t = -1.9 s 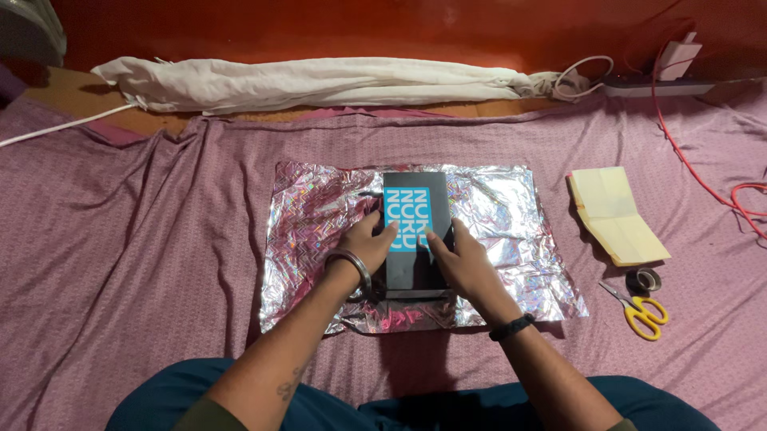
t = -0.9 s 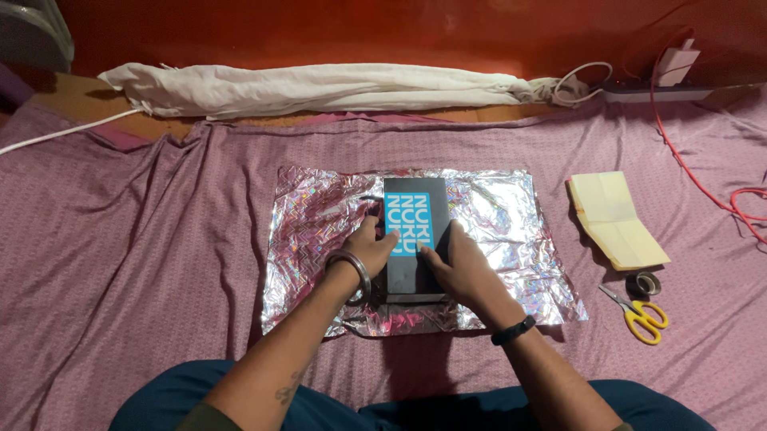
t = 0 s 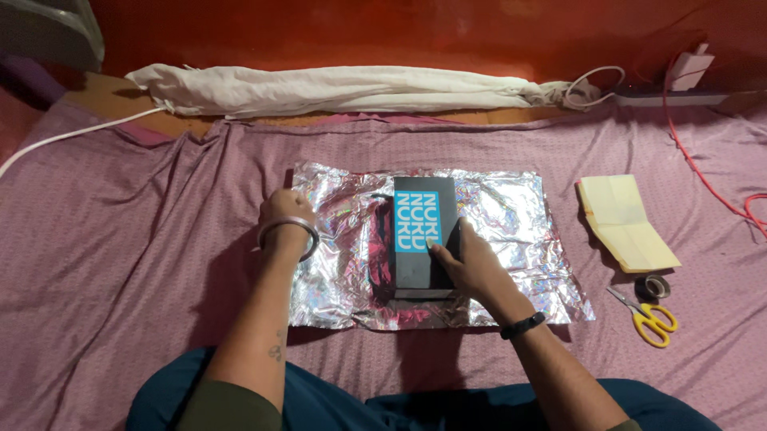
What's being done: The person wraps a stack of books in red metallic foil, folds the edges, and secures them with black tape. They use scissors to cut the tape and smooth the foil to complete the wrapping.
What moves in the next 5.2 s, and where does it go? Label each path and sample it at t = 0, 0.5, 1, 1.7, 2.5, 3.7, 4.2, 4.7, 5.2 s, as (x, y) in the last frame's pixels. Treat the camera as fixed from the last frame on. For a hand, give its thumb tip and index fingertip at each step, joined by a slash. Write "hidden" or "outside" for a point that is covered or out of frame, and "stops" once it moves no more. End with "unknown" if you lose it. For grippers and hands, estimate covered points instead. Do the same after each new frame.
black box with blue NORD label: (425, 237) (422, 236) (423, 233) (448, 231) hidden hidden hidden hidden hidden
red and silver metallic foil sheet: (431, 248) (448, 247) (454, 242) (468, 236) (469, 236) (476, 240) (467, 240) (455, 243) (460, 238)
left hand: (302, 203)/(300, 205) (388, 187)/(387, 165) (338, 201)/(326, 188) (418, 208)/(400, 163) (444, 229)/(429, 185) (440, 225)/(423, 193) (427, 216)/(406, 195) (436, 233)/(432, 193) (451, 240)/(448, 202)
right hand: (432, 245)/(458, 229) (430, 246)/(454, 230) (430, 241)/(454, 223) (437, 241)/(463, 207) (460, 237)/(468, 255) (473, 285)/(458, 268) (459, 297)/(446, 273) (460, 296)/(443, 284) (478, 307)/(470, 291)

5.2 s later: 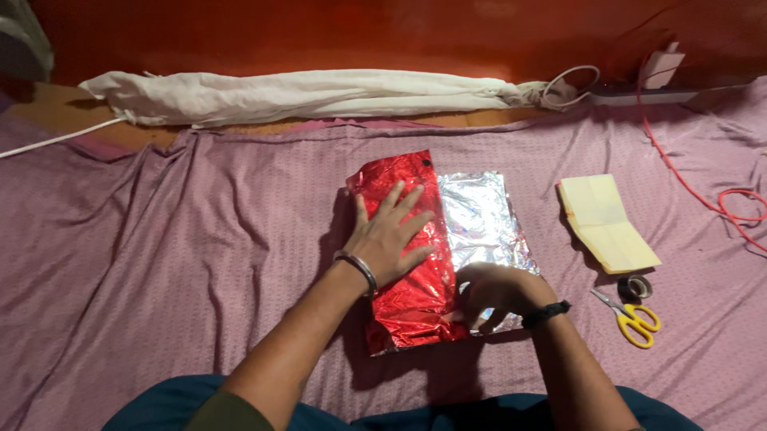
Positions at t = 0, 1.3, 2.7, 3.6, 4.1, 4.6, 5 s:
red and silver metallic foil sheet: (441, 251) (430, 252) (440, 254) (439, 247) (441, 250) (436, 254) (415, 263)
left hand: (432, 254)/(428, 214) (385, 332)/(418, 231) (419, 252)/(397, 195) (428, 252)/(424, 212) (430, 257)/(438, 228) (423, 249)/(396, 195) (410, 266)/(374, 202)
right hand: (462, 321)/(454, 304) (431, 324)/(416, 225) (458, 290)/(453, 228) (425, 305)/(442, 252) (423, 309)/(440, 247) (411, 313)/(422, 253) (395, 307)/(390, 279)

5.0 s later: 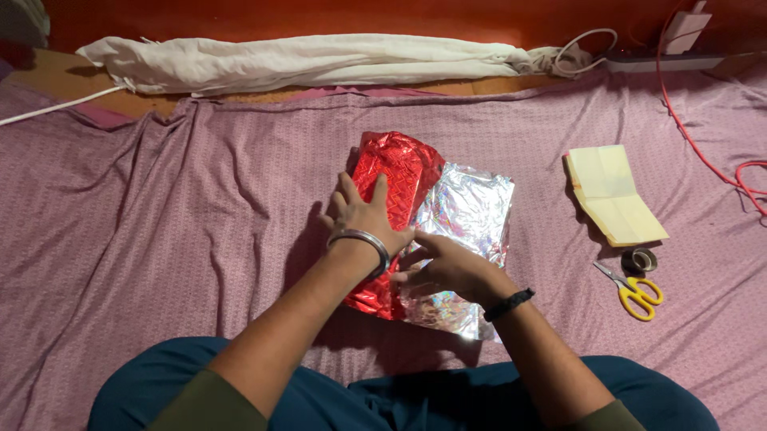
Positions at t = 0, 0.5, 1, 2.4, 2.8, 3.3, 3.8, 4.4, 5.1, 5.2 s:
red and silver metallic foil sheet: (419, 235) (397, 237) (370, 215) (375, 216) (374, 221) (375, 219) (386, 230) (388, 236) stops
left hand: (414, 237)/(378, 171) (376, 229)/(395, 164) (355, 192)/(393, 161) (361, 195)/(387, 149) (353, 198)/(395, 157) (353, 197)/(400, 164) (379, 231)/(410, 179) (360, 205)/(392, 172) (351, 218)/(376, 167) (347, 219)/(372, 167)
right hand: (398, 277)/(394, 250) (430, 265)/(428, 235) (404, 270)/(388, 227) (405, 298)/(412, 295) (403, 297)/(408, 296) (413, 299)/(424, 297) (403, 324)/(410, 313) (421, 209)/(418, 193) (425, 204)/(426, 195) (425, 206)/(427, 195)

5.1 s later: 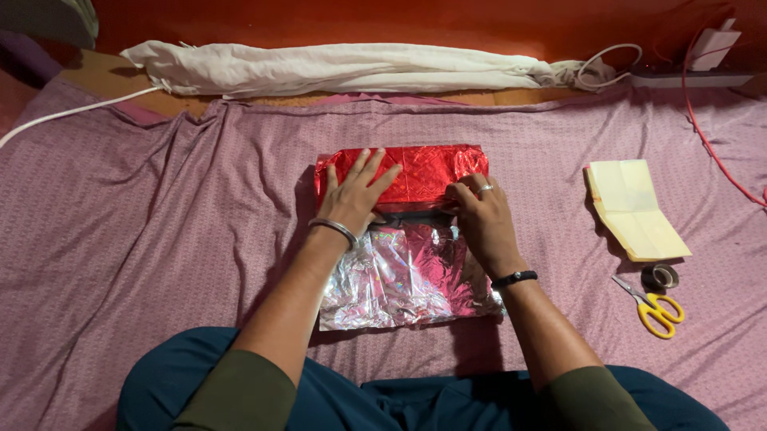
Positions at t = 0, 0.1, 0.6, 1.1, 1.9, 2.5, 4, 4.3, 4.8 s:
black box with blue NORD label: (411, 217) (411, 218) (420, 223) (380, 210) (380, 210) (380, 210) hidden hidden hidden
roll of black tape: (659, 278) (659, 278) (659, 278) (659, 278) (675, 276) (686, 274) (422, 228) (435, 232) (447, 240)
yellow-handled scissors: (652, 308) (652, 308) (652, 308) (652, 308) (652, 308) (687, 300) (494, 256) (476, 250) (533, 251)
left hand: (373, 215)/(400, 166) (369, 216)/(397, 167) (404, 234)/(407, 165) (470, 247)/(480, 203) (643, 286)/(662, 264) (649, 277)/(660, 273) (430, 227)/(426, 238) (442, 233)/(442, 243) (439, 227)/(447, 242)
right hand: (447, 205)/(449, 196) (447, 206)/(450, 195) (449, 214)/(451, 190) (533, 246)/(536, 209) (677, 261)/(677, 255) (691, 260)/(687, 255) (495, 214)/(488, 223) (498, 234)/(490, 234) (549, 241)/(554, 229)

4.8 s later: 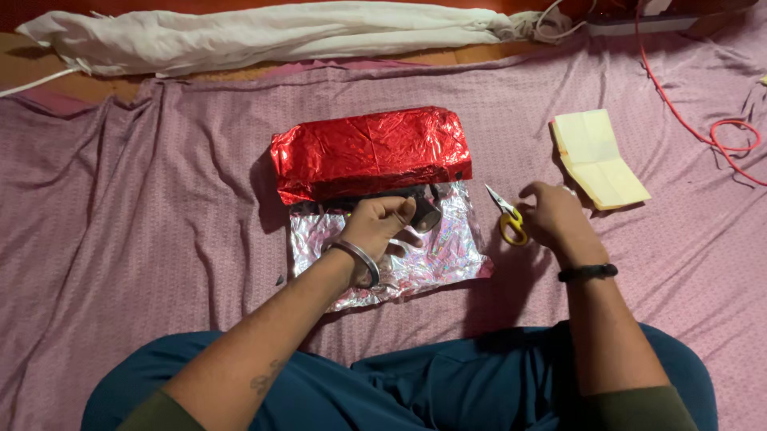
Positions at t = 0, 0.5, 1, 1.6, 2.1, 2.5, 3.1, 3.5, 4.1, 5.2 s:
roll of black tape: (424, 215) (422, 230) (435, 226) (435, 234) (428, 238) (426, 241) (419, 230) (423, 232) (422, 229) (426, 237)
left hand: (413, 203)/(423, 218) (427, 210)/(416, 226) (426, 224)/(428, 216) (424, 221)/(425, 222) (424, 221)/(424, 226) (425, 223)/(423, 228) (406, 208)/(414, 223) (415, 210)/(421, 223) (409, 213)/(425, 218) (419, 238)/(422, 234)
right hand: (522, 207)/(526, 195) (431, 223)/(418, 219) (452, 221)/(436, 214) (458, 240)/(432, 229) (460, 228)/(433, 223) (455, 230)/(429, 233) (452, 226)/(428, 224) (444, 227)/(421, 230) (443, 236)/(423, 232) (437, 248)/(425, 242)

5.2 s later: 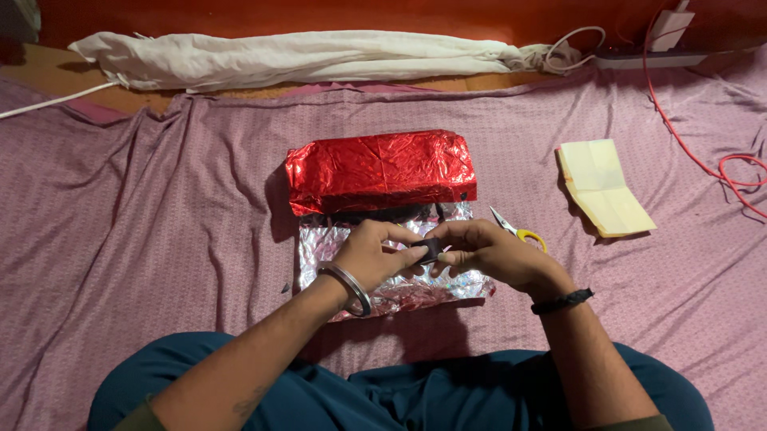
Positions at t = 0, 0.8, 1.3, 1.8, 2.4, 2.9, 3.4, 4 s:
left hand: (423, 251)/(426, 246) (425, 239)/(429, 234) (431, 248)/(424, 247) (425, 237)/(427, 244) (425, 235)/(433, 241) (422, 237)/(432, 240) (418, 235)/(427, 252) (414, 232)/(421, 245)
right hand: (441, 261)/(429, 255) (446, 236)/(429, 230) (436, 266)/(413, 251) (442, 241)/(422, 238) (448, 232)/(421, 228) (446, 230)/(421, 228) (439, 232)/(420, 234) (439, 234)/(433, 239)

